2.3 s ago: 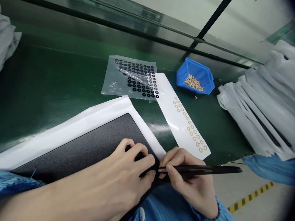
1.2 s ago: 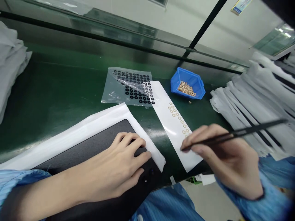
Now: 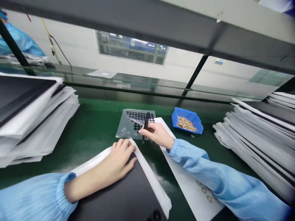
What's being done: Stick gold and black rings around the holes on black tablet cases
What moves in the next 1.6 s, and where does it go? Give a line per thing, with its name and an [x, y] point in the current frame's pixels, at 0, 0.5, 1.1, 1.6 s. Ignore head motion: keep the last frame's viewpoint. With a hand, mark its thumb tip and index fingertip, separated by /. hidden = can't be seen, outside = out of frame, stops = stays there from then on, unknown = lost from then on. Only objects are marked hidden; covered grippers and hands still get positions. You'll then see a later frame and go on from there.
black tweezers: [146, 126] [133, 121] [150, 154] [155, 164]
black tablet case with white foam sheet: [118, 193] [118, 193] [111, 204] [122, 196]
left hand: [134, 157]/[136, 154] [133, 159]/[135, 156] [129, 146]/[126, 150] [131, 139]/[125, 147]
right hand: [139, 131]/[142, 135] [127, 127]/[128, 129] [146, 158]/[153, 162] [145, 183]/[147, 165]

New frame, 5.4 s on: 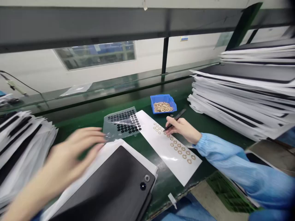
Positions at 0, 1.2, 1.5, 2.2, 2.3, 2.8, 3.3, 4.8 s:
black tweezers: [175, 120] [149, 146] [149, 150] [150, 150] [150, 150] [154, 154] [158, 155] [167, 98]
left hand: [118, 151]/[121, 145] [146, 142]/[150, 136] [136, 180]/[143, 180] [135, 187]/[147, 188] [135, 187]/[147, 188] [139, 190]/[147, 184] [142, 189]/[150, 179] [137, 180]/[147, 173]
right hand: [164, 116]/[167, 127] [143, 148]/[149, 153] [141, 156]/[148, 158] [141, 157]/[148, 158] [142, 157]/[148, 158] [145, 164]/[149, 165] [148, 164]/[150, 164] [164, 100]/[164, 101]

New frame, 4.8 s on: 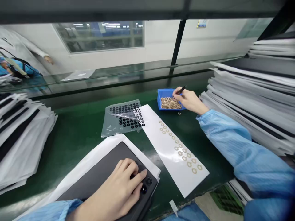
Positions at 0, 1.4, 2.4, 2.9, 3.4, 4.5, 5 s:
black tweezers: [179, 93] [140, 127] [129, 119] [130, 122] [142, 112] [153, 163] [149, 166]
black ring: hidden hidden hidden hidden [135, 124] [148, 181] [149, 182]
left hand: [137, 181]/[148, 174] [136, 170]/[144, 172] [130, 125]/[131, 127] [130, 125]/[131, 127] [129, 122]/[130, 129] [134, 156]/[132, 163] [133, 157]/[132, 163]
right hand: [175, 95]/[174, 96] [138, 131]/[140, 132] [131, 123]/[136, 127] [132, 127]/[136, 130] [137, 122]/[140, 125] [153, 178]/[154, 181] [148, 181]/[154, 176]

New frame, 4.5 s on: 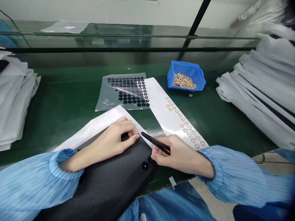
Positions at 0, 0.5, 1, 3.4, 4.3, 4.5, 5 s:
black tweezers: [157, 144] [152, 145] [149, 128] [203, 96] [194, 94] [165, 130] [151, 144]
black tablet case with white foam sheet: [104, 178] [104, 178] [107, 166] hidden hidden hidden hidden
gold ring: hidden hidden hidden hidden [170, 107] [154, 159] [142, 176]
left hand: [137, 134]/[134, 141] [136, 135]/[134, 141] [121, 117]/[118, 111] [103, 125]/[111, 110] [169, 123]/[169, 113] [149, 122]/[152, 122] [134, 169]/[134, 176]
right hand: [155, 157]/[157, 160] [150, 160]/[157, 156] [144, 134]/[154, 139] [192, 87]/[187, 103] [182, 93]/[182, 100] [153, 132]/[159, 134] [138, 155]/[147, 152]

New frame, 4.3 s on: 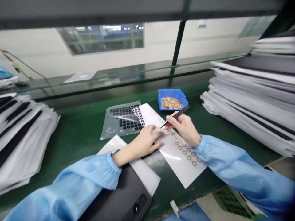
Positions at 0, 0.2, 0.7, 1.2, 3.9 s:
black tweezers: [175, 117] [154, 150] [146, 165] [146, 165] [180, 116]
gold ring: [159, 129] [148, 178] [140, 199] [140, 199] [160, 135]
left hand: [163, 143]/[163, 133] [144, 144]/[147, 143] [134, 194]/[135, 202] [134, 195]/[135, 204] unknown
right hand: [165, 117]/[168, 122] [144, 153]/[152, 155] [135, 177]/[145, 174] [135, 178]/[144, 174] [167, 119]/[170, 122]

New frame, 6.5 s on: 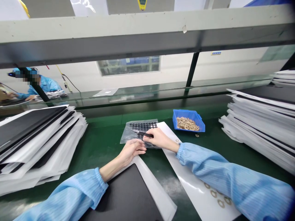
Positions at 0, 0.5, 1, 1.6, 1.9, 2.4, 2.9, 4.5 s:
black tweezers: [145, 134] [144, 139] [151, 129] [162, 205] [162, 205] [161, 209] [154, 169] [157, 156]
black tablet case with white foam sheet: [122, 203] [122, 203] [122, 203] [122, 203] [122, 203] [122, 203] outside [93, 150]
black ring: hidden hidden [145, 139] outside outside outside outside hidden
right hand: [145, 138]/[150, 142] [146, 143]/[148, 146] [148, 137]/[149, 141] outside outside outside [152, 178]/[159, 179] [156, 158]/[151, 158]

